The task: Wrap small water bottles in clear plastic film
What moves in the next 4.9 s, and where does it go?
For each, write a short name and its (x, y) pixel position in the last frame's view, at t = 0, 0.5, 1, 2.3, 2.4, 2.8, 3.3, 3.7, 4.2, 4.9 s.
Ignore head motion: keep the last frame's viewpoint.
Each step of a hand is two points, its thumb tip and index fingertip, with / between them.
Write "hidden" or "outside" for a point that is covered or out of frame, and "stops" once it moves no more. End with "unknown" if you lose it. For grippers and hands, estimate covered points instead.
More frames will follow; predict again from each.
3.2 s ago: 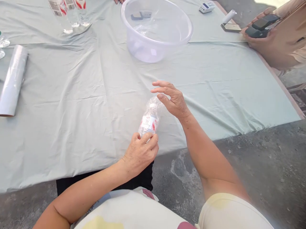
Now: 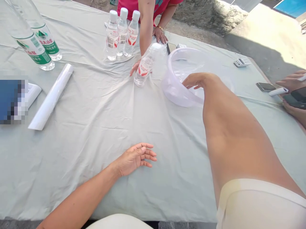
clear plastic film sheet: hidden hidden (193, 78) (140, 153) (145, 150) (145, 146) (142, 150) (154, 159) (144, 164) (150, 155)
left hand: (147, 147)/(152, 148) (147, 150)/(152, 150) (148, 152)/(151, 150) (135, 143)/(130, 143) (127, 137)/(124, 139) (139, 151)/(140, 144) (109, 138)/(116, 137) (141, 157)/(147, 163) (140, 156)/(141, 161) (142, 164)/(136, 141)

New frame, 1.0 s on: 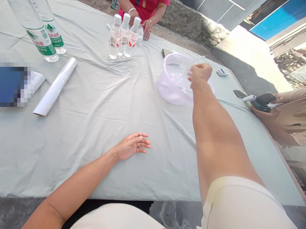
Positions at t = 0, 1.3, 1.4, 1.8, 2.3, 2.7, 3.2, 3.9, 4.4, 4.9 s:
clear plastic film sheet: (183, 79) (137, 139) (141, 136) (142, 133) (138, 138) (149, 145) (140, 150) (145, 144) (143, 141) (137, 140)
left hand: (144, 137)/(147, 137) (133, 129)/(129, 130) (126, 124)/(123, 126) (137, 136)/(138, 131) (109, 127)/(115, 127) (139, 140)/(144, 146) (137, 143)/(137, 148) (138, 151)/(133, 130) (131, 145)/(124, 120) (120, 154)/(119, 122)
right hand: (187, 64)/(183, 67) (152, 131)/(153, 136) (157, 129)/(159, 133) (150, 136)/(150, 141) (164, 130)/(167, 134) (156, 129)/(156, 128) (145, 133)/(144, 136) (180, 128)/(179, 123) (150, 138)/(152, 126) (152, 148)/(149, 145)

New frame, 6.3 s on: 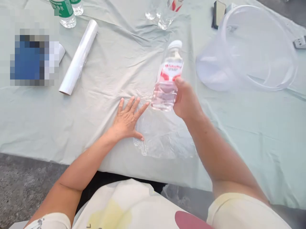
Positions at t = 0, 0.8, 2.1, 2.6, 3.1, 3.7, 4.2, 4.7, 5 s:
small red-label water bottle: (169, 78) (151, 132) (149, 133) (157, 131) (170, 137) (177, 146) (190, 156) stops
clear plastic film sheet: (165, 132) (165, 132) (172, 126) (172, 134) (175, 137) (177, 145) (185, 151) (186, 155) (188, 156)
left hand: (143, 139)/(147, 103) (143, 118)/(139, 91) (155, 153)/(145, 148) (162, 154)/(160, 154) (173, 165)/(175, 168) (186, 195)/(188, 188) (200, 205)/(188, 200) (181, 184)/(193, 171) (178, 181)/(190, 170)
right hand: (172, 75)/(161, 84) (148, 129)/(154, 134) (143, 122)/(142, 120) (163, 120)/(161, 121) (199, 143)/(188, 136) (198, 132)/(194, 134) (212, 150)/(216, 152) (214, 158)/(205, 148) (211, 159)/(208, 146)

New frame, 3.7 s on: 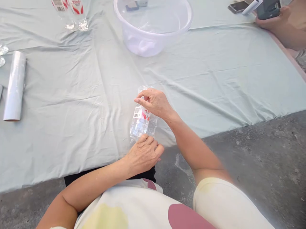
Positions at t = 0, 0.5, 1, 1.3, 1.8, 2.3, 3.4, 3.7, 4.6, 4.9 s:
small red-label water bottle: (142, 120) (155, 122) (163, 124) (165, 124) (166, 101) (107, 29) (88, 30) stops
clear plastic film sheet: (147, 120) (155, 121) (162, 124) (164, 125) (162, 103) (105, 30) (88, 30) stops
clear plastic film sheet: hidden hidden hidden hidden hidden hidden hidden (148, 16) (133, 106) (124, 97)
left hand: (159, 156)/(156, 149) (147, 154)/(141, 156) (154, 149)/(154, 133) (150, 148)/(152, 133) (111, 138)/(126, 98) (99, 92)/(113, 96) (111, 94)/(117, 95) (112, 95)/(117, 96) (120, 100)/(124, 101) (108, 96)/(106, 100)
right hand: (134, 99)/(137, 102) (158, 107)/(166, 107) (166, 113)/(157, 109) (165, 115)/(159, 107) (154, 65)/(156, 82) outside unknown

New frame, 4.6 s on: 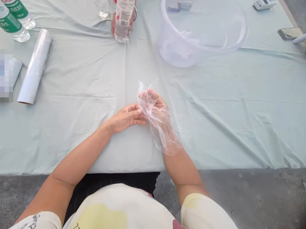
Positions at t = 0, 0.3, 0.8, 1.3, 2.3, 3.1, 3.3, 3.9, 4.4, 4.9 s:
clear plastic film sheet: (157, 120) (149, 107) (129, 101) (127, 105) (142, 114) (142, 110) (145, 112) (146, 111) (145, 110) (150, 112)
left hand: (145, 110)/(146, 111) (133, 102)/(127, 104) (102, 90)/(99, 94) (97, 90)/(95, 94) (120, 103)/(124, 105) (110, 99)/(116, 95) (129, 102)/(134, 103) (144, 101)/(136, 111) (85, 81)/(90, 74) (146, 117)/(158, 116)
right hand: (145, 104)/(146, 92) (177, 88)/(150, 89) (151, 106)/(151, 90) (172, 94)/(169, 90) (119, 123)/(120, 98) (121, 124)/(121, 98) (120, 124)/(121, 99) (120, 123)/(121, 98) (121, 123)/(121, 97) (121, 120)/(120, 97)

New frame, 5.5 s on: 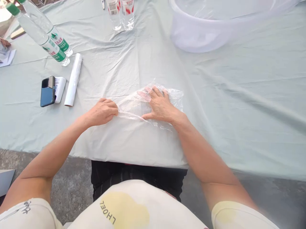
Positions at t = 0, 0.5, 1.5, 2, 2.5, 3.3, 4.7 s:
small red-label water bottle: (128, 13) (128, 13) (128, 13) (128, 13) (128, 13) (128, 13) (132, 17)
clear plastic film sheet: (151, 106) (148, 106) (147, 112) (152, 111) (148, 109) (147, 108) (146, 102)
left hand: (113, 114)/(116, 119) (117, 113)/(123, 112) (122, 134)/(118, 137) (125, 123)/(131, 127) (133, 127)/(132, 107) (135, 128)/(128, 106) (135, 126)/(128, 105)
right hand: (139, 117)/(138, 93) (137, 117)/(138, 94) (141, 101)/(139, 98) (143, 78)/(144, 85) (127, 81)/(127, 81) (120, 83)/(119, 81) (130, 24)/(130, 28)

